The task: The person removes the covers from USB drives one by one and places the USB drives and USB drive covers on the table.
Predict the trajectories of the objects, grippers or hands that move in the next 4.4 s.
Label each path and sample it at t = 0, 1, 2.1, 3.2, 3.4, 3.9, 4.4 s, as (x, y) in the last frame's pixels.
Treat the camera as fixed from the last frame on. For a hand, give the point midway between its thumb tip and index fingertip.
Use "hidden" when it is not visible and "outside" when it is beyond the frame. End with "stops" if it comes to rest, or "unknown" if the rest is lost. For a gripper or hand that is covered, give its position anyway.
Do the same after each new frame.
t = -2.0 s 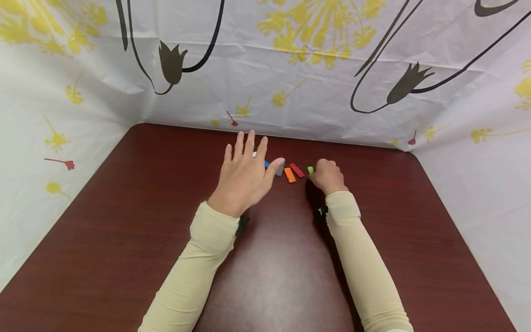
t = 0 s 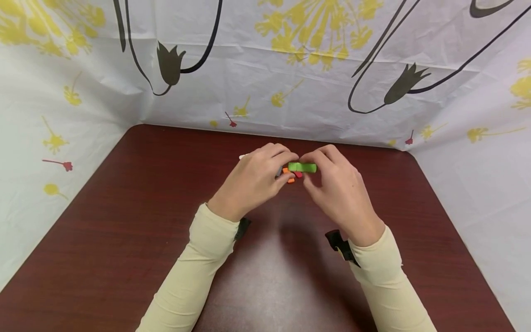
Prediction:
green USB drive: (307, 168) (306, 169) (326, 160) (325, 188) (314, 202) (313, 215) (311, 227)
green USB drive cap: (293, 167) (292, 167) (269, 153) (276, 157) (276, 157) (278, 159) (281, 159)
left hand: (302, 168) (301, 169) (279, 156) (285, 159) (285, 160) stops
right hand: (310, 169) (307, 170) (328, 162) (335, 199) (325, 211) (318, 230) (316, 226)

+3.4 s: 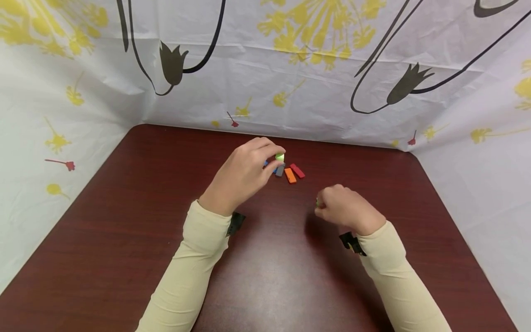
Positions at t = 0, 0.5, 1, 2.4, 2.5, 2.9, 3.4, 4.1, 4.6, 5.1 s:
green USB drive: (317, 202) (315, 215) (314, 228) stops
green USB drive cap: (280, 157) (282, 159) (284, 159) hidden hidden hidden (310, 223) stops
left hand: (288, 160) (290, 161) (292, 162) (310, 217) (311, 219) (313, 224) (313, 223) (285, 181) (254, 151) (249, 144)
right hand: (328, 212) (321, 230) (319, 226) (326, 159) (327, 159) (329, 161) (326, 162) (323, 162) (296, 161) (259, 170)

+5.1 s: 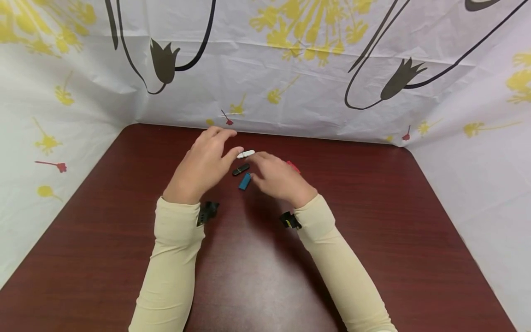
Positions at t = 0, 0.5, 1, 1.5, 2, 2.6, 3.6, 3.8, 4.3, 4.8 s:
teal USB drive: (246, 181) (243, 185) (248, 187) (255, 197) (259, 192) (270, 172) (274, 159) stops
teal USB drive cap: (242, 187) (242, 188) (244, 188) (249, 199) (252, 192) (259, 171) (260, 159) stops
left hand: (243, 142) (246, 144) (248, 145) (249, 146) (251, 147) (260, 159) (270, 161) stops
right hand: (254, 168) (247, 186) (252, 188) (263, 197) (267, 193) (276, 176) (276, 161) stops

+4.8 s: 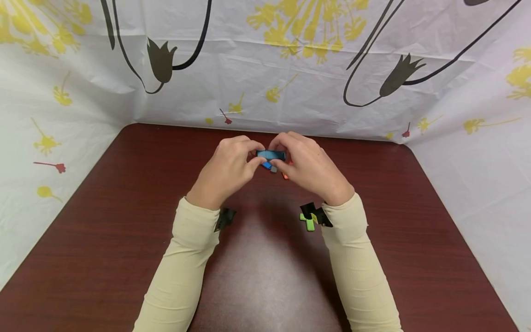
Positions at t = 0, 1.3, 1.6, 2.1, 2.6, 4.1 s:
teal USB drive: (275, 155) (280, 164) (278, 183) hidden hidden (287, 220)
teal USB drive cap: (261, 154) (250, 148) (251, 149) (252, 150) (253, 150) (258, 154)
left hand: (270, 157) (260, 151) (260, 152) (261, 153) (261, 153) (267, 156)
right hand: (275, 158) (284, 168) (287, 191) (294, 217) (293, 222) (287, 172)

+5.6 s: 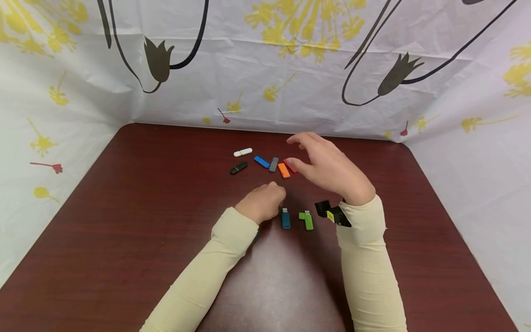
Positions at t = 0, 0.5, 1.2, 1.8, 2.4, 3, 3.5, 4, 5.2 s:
red USB drive: (291, 167) (291, 167) (291, 167) (291, 167) (289, 164) (288, 165) (294, 164) (289, 148) (263, 155)
red USB drive cap: (286, 161) (286, 161) (286, 161) (286, 161) (286, 160) (285, 161) (289, 161) (281, 143) (251, 156)
left hand: (282, 209) (283, 212) (284, 207) (248, 163) (248, 160) (250, 163) (250, 162) (254, 160) (263, 159)
right hand: (293, 153) (297, 152) (301, 151) (298, 156) (295, 165) (297, 166) (304, 163) (299, 149) (272, 158)

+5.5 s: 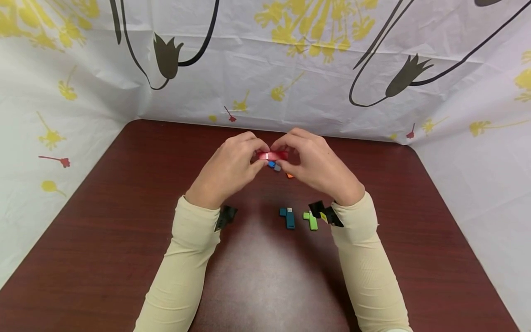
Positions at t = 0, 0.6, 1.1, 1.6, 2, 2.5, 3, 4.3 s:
red USB drive: (277, 156) (277, 158) (280, 159) (283, 161) (282, 161) (297, 153) (299, 151) (271, 190)
left hand: (273, 158) (274, 158) (276, 160) (277, 163) (277, 163) (268, 160) (262, 157) (263, 158)

